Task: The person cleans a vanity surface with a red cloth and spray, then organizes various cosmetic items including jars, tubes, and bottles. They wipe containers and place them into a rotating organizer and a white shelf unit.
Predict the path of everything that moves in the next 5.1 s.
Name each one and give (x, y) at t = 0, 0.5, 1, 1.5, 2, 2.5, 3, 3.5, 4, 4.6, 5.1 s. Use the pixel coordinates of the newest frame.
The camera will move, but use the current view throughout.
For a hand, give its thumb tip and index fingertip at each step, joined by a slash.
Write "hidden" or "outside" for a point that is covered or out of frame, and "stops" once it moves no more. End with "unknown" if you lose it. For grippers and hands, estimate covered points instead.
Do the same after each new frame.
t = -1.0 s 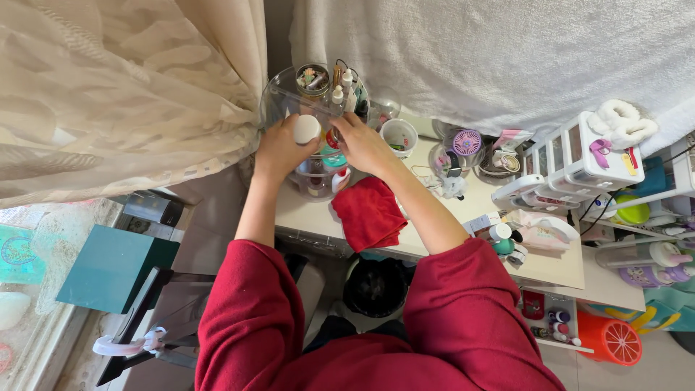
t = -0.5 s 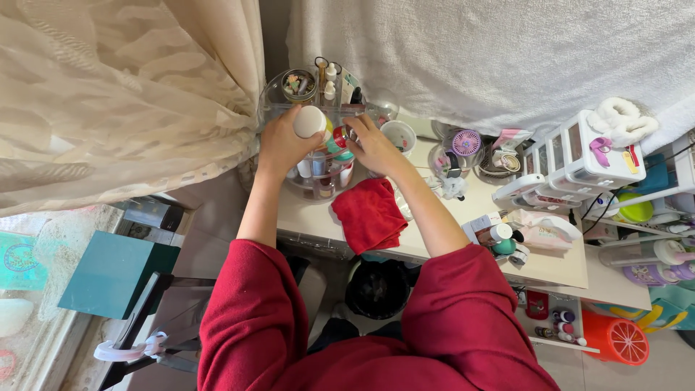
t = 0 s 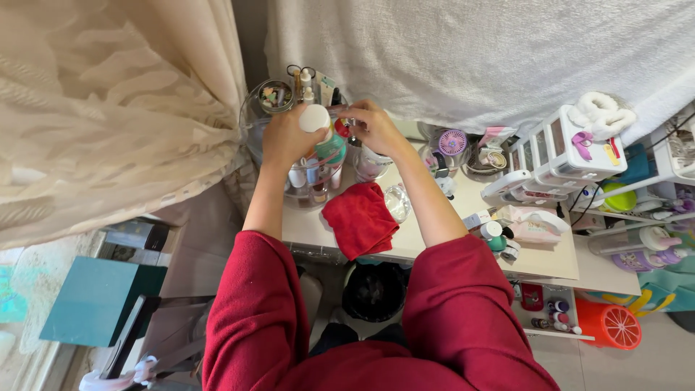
small white cosmetics holder box: (485, 235) (485, 235) (485, 235) (485, 235) (485, 235) (485, 235) (474, 249) (467, 248) (467, 249) (468, 242) (465, 243)
left hand: (325, 131)/(310, 107) (324, 133)/(308, 104) (321, 140)/(302, 107) (323, 142)/(302, 111) (332, 166)/(305, 130) (434, 257)/(430, 224) (465, 269)/(443, 233) (466, 259)/(436, 232) (465, 258)/(439, 231) stops
right hand: (354, 130)/(340, 114) (354, 135)/(336, 117) (344, 129)/(338, 117) (342, 132)/(345, 124) (378, 147)/(379, 136) (448, 252)/(452, 247) (502, 269)/(505, 265) (489, 263)/(494, 259) (504, 250)/(509, 244) (482, 237)/(480, 232) (482, 240)/(480, 232)

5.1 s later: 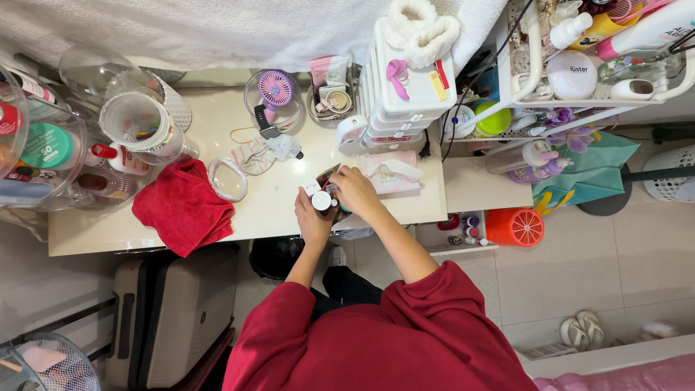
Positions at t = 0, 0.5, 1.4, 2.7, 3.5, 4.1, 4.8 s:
black cosmetic tube: (348, 197) (348, 197) (348, 197) hidden hidden (345, 195) (362, 187)
left hand: (336, 209)/(299, 188) (336, 210)/(299, 187) (334, 212)/(296, 189) (335, 226)/(330, 220) (349, 221)/(335, 194) (346, 224)/(340, 199) (354, 221)/(347, 199)
right hand: (337, 191)/(333, 184) (335, 185)/(334, 182) (364, 169)/(364, 159) (334, 191)/(334, 188) (337, 194)/(335, 193) (347, 201)/(347, 189) (382, 191)/(383, 181)

